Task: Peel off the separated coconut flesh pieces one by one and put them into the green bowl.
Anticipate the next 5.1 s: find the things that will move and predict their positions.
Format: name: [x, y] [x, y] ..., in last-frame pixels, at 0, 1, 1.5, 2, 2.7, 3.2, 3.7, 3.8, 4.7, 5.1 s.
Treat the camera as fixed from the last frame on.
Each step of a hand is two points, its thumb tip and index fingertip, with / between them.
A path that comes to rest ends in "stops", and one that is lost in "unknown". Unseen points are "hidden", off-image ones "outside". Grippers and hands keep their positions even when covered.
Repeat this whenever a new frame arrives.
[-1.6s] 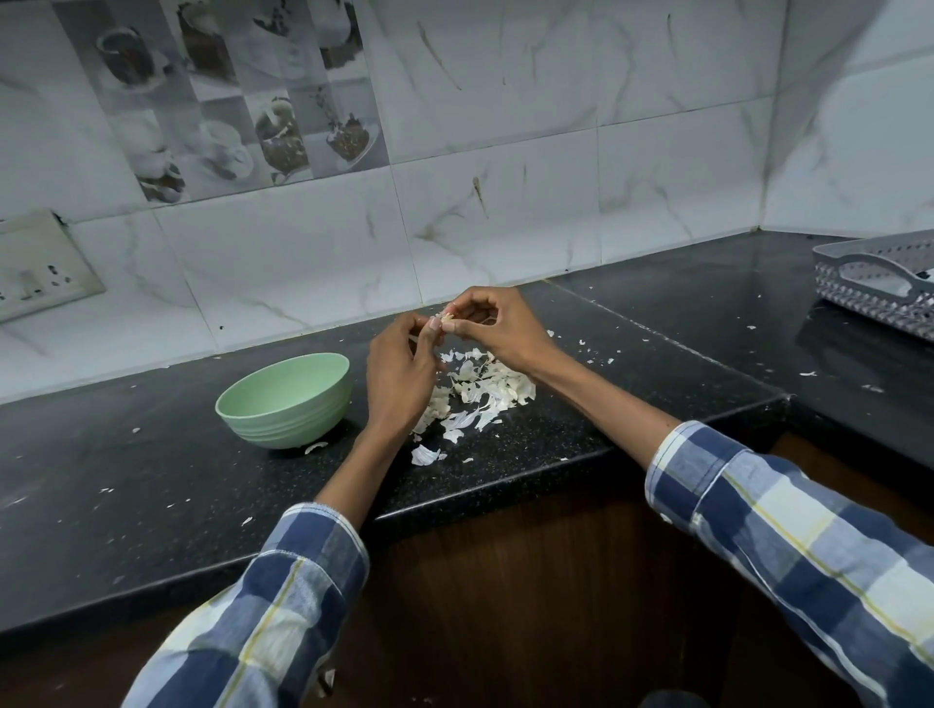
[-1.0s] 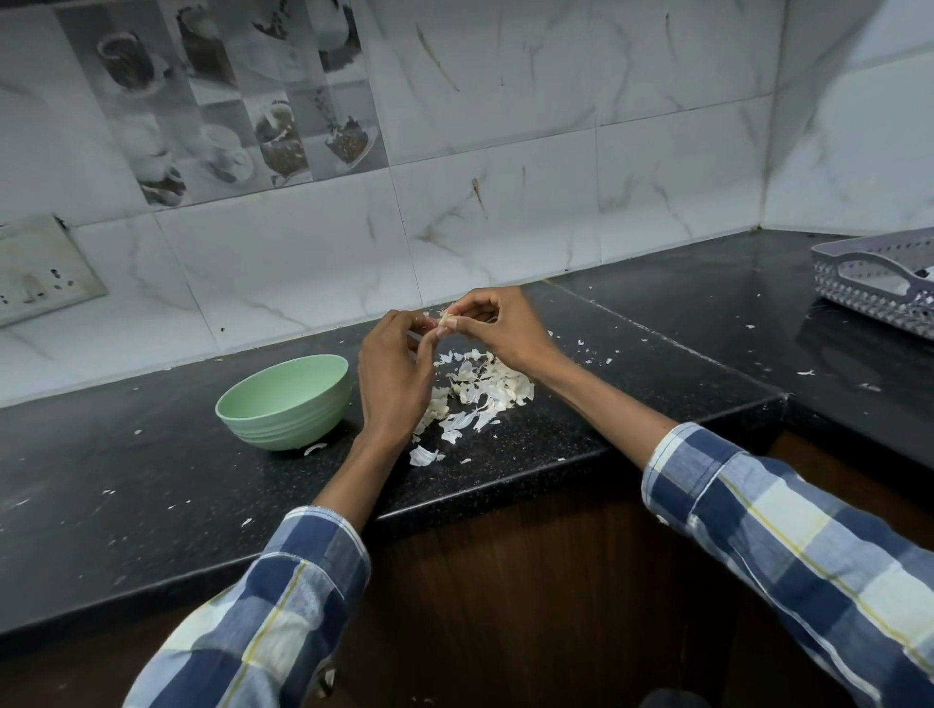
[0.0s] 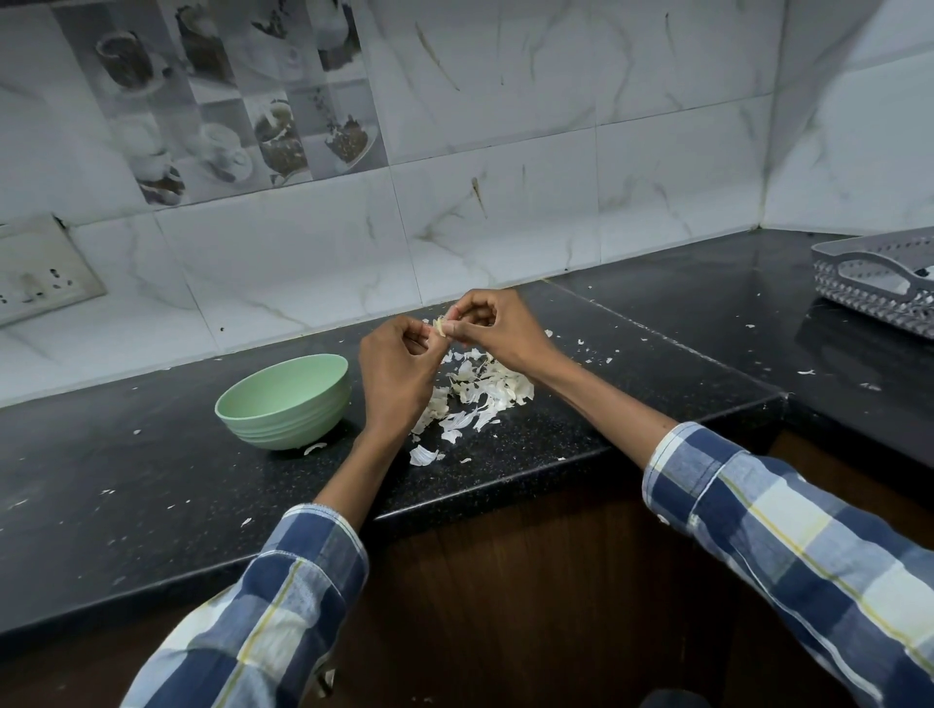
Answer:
small pale garlic clove: [441, 327] [444, 329] [447, 325] [438, 332] [460, 316] [335, 345] hidden hidden hidden hidden
left hand: [444, 327]/[438, 339] [439, 322]/[433, 338] [451, 324]/[437, 333] [434, 336]/[439, 341] [459, 378]/[437, 339] [284, 324]/[301, 328] [378, 337]/[383, 331] [406, 332]/[409, 324] [461, 345]/[458, 340] [454, 343]/[454, 350]
right hand: [445, 329]/[449, 322] [448, 331]/[446, 312] [452, 327]/[455, 316] [450, 337]/[448, 324] [460, 319]/[464, 311] [345, 345]/[348, 335] [429, 357]/[436, 353] [446, 381]/[450, 374] [477, 322]/[487, 320] [518, 336]/[525, 331]

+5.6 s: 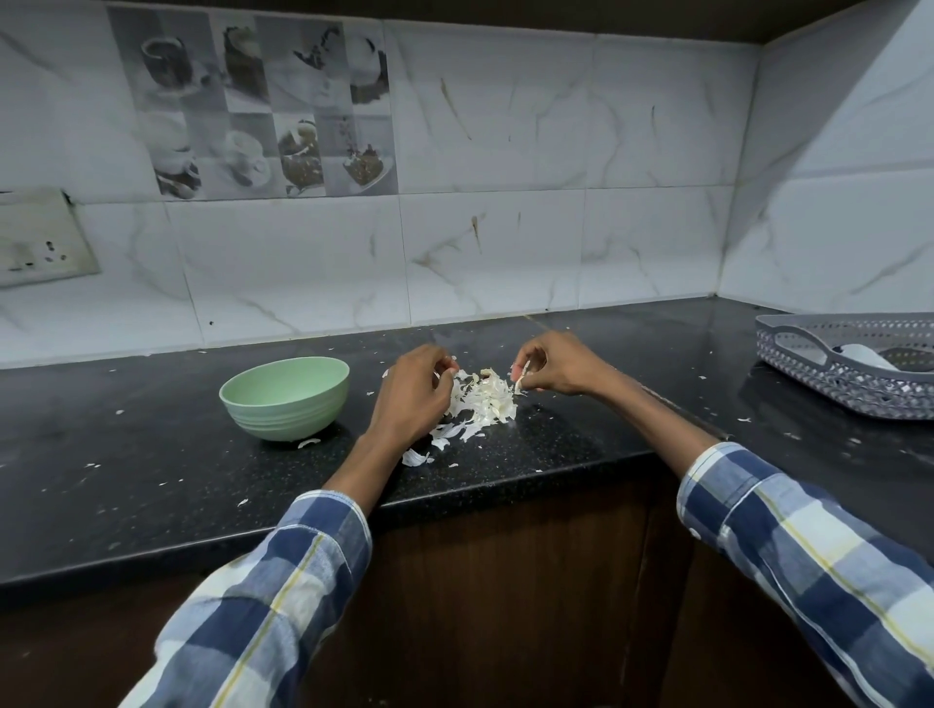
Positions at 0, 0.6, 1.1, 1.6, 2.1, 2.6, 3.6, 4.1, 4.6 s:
small pale garlic clove: hidden [518, 367] [467, 349] [434, 344] [439, 346] [440, 352] [446, 344] [443, 347] [450, 352]
left hand: [450, 368]/[453, 372] [449, 370]/[457, 373] [456, 356]/[455, 359] [435, 339]/[432, 342] [431, 346]/[432, 345] [435, 344]/[434, 350] [446, 347]/[445, 359] [437, 352]/[442, 361] [440, 361]/[444, 369]
right hand: [521, 390]/[516, 382] [519, 361]/[519, 357] [472, 352]/[473, 343] [438, 349]/[442, 337] [437, 355]/[446, 342] [442, 349]/[443, 348] [447, 343]/[449, 335] [450, 347]/[444, 340] [458, 357]/[446, 351]

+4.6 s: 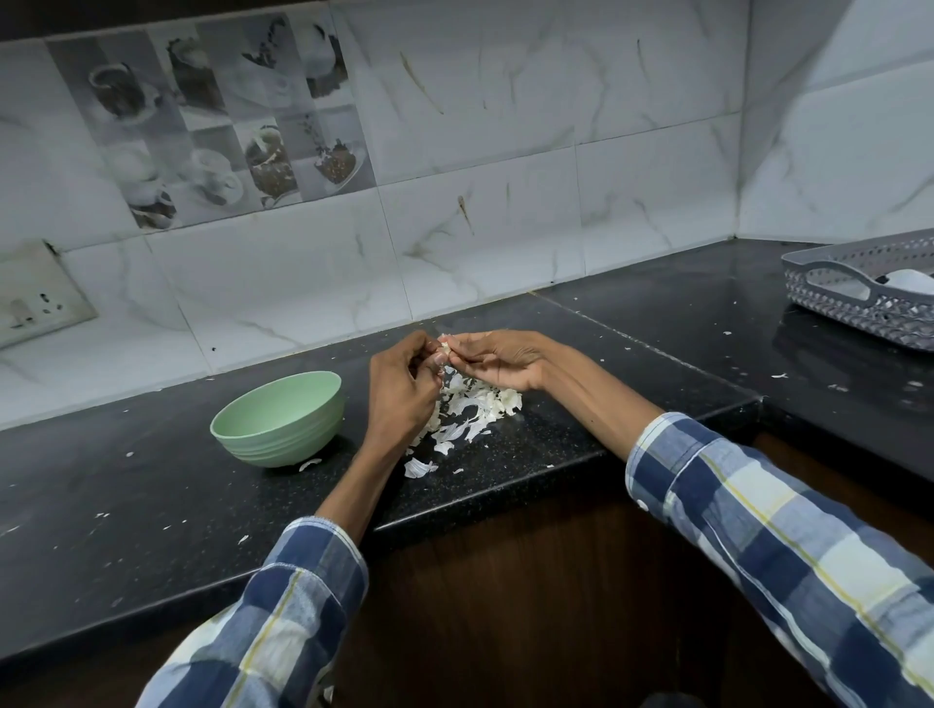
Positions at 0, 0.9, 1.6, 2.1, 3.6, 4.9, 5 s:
small pale garlic clove: [444, 347] [428, 344] [447, 328] [435, 343] [461, 327] hidden hidden
left hand: [434, 358]/[440, 367] [422, 343]/[428, 357] [444, 337]/[431, 366] [439, 336]/[433, 342] [457, 356]/[454, 372] [440, 353]/[443, 349] [441, 358]/[444, 360]
right hand: [452, 352]/[439, 347] [449, 325]/[454, 319] [449, 346]/[448, 323] [436, 351]/[442, 327] [463, 324]/[465, 321] [472, 358]/[474, 361] [471, 375]/[468, 369]

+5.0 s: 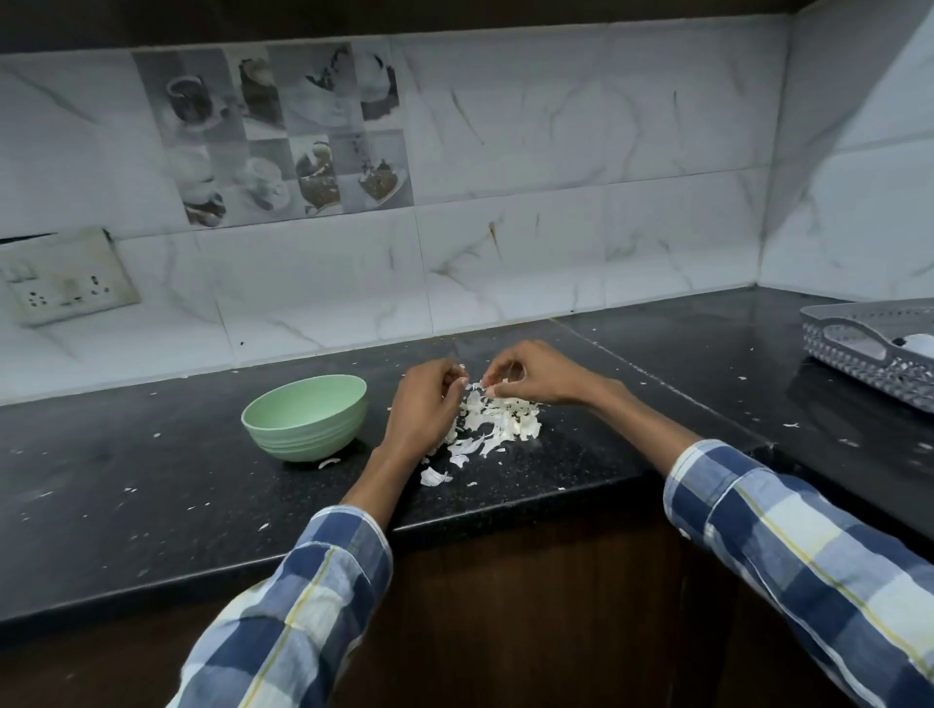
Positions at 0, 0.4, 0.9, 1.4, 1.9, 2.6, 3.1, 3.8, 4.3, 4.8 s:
small pale garlic clove: hidden hidden hidden hidden [457, 363] [474, 373] [445, 359] hidden hidden [440, 356]
left hand: [463, 374]/[465, 377] [472, 383]/[469, 386] [487, 403]/[486, 401] [469, 382]/[465, 394] [455, 362]/[452, 380] [476, 373]/[472, 379] [406, 334]/[443, 356] [418, 344]/[443, 363] [416, 348]/[438, 364] [438, 359]/[436, 364]
right hand: [490, 394]/[487, 388] [490, 393]/[485, 384] [502, 388]/[492, 380] [499, 369]/[499, 369] [482, 359]/[485, 366] [482, 376]/[483, 374] [451, 371]/[455, 369] [453, 396]/[448, 392] [445, 386]/[446, 390] [445, 355]/[446, 348]

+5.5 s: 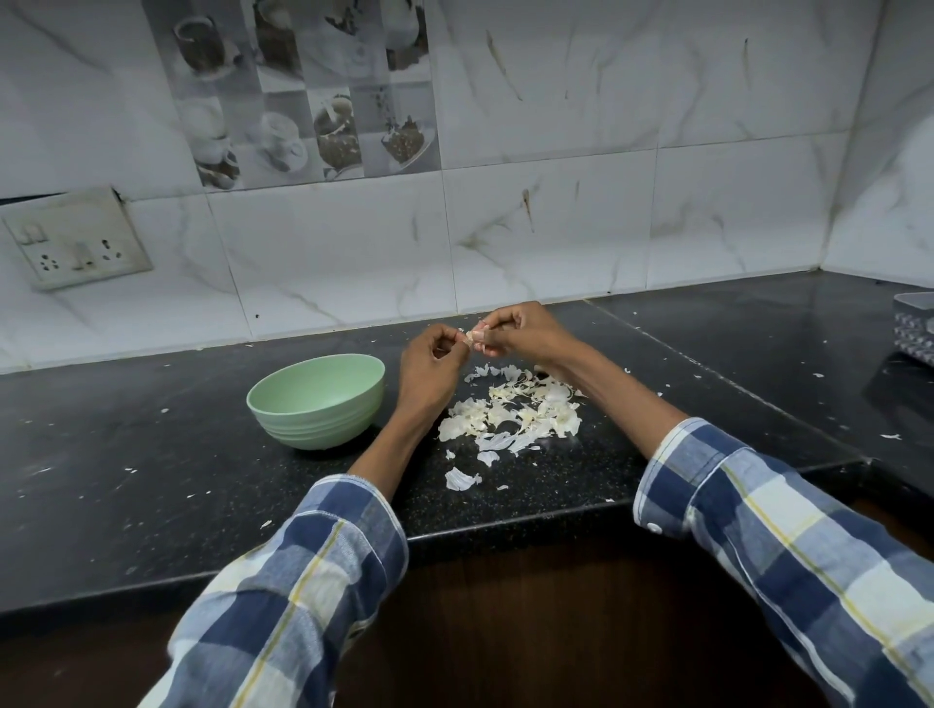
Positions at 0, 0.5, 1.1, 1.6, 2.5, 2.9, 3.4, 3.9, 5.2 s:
small pale garlic clove: hidden hidden hidden hidden hidden [507, 346] [493, 356] [488, 350] [473, 368]
left hand: [463, 344]/[466, 347] [465, 339]/[468, 344] [457, 328]/[459, 338] [462, 336]/[462, 330] [352, 344]/[349, 368] [448, 345]/[459, 347] [496, 357]/[490, 348] [489, 352]/[478, 348] [465, 372]/[472, 372]
right hand: [478, 343]/[476, 338] [478, 346]/[479, 339] [471, 329]/[466, 338] [480, 332]/[478, 343] [518, 396]/[514, 390] [507, 351]/[508, 349] [503, 363]/[498, 354] [507, 349]/[500, 341] [489, 375]/[485, 372]

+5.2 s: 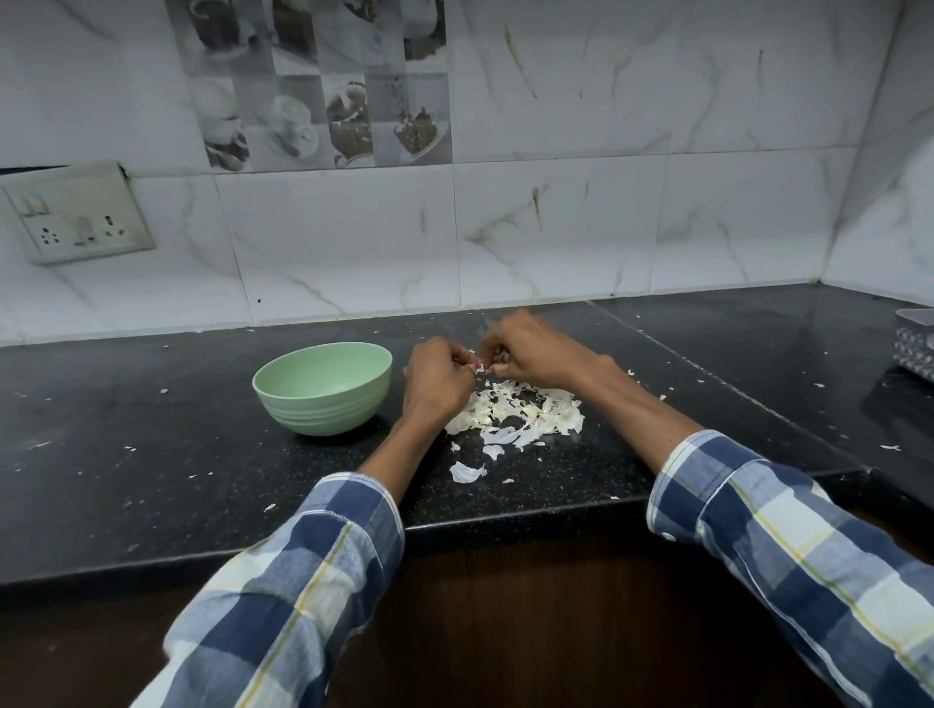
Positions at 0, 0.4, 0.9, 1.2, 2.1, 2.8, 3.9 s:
small pale garlic clove: [479, 362] [470, 355] [478, 328] [482, 328] [481, 326] [479, 329] [468, 314]
left hand: [470, 366]/[477, 366] [458, 369]/[476, 365] [482, 335]/[476, 338] [484, 324]/[478, 329] [473, 327]/[481, 339] [477, 315]/[479, 337] [466, 308]/[464, 326]
right hand: [494, 370]/[491, 366] [512, 360]/[513, 373] [478, 331]/[482, 324] [485, 328]/[489, 320] [487, 321]/[490, 342] [484, 330]/[493, 349] [497, 315]/[497, 335]

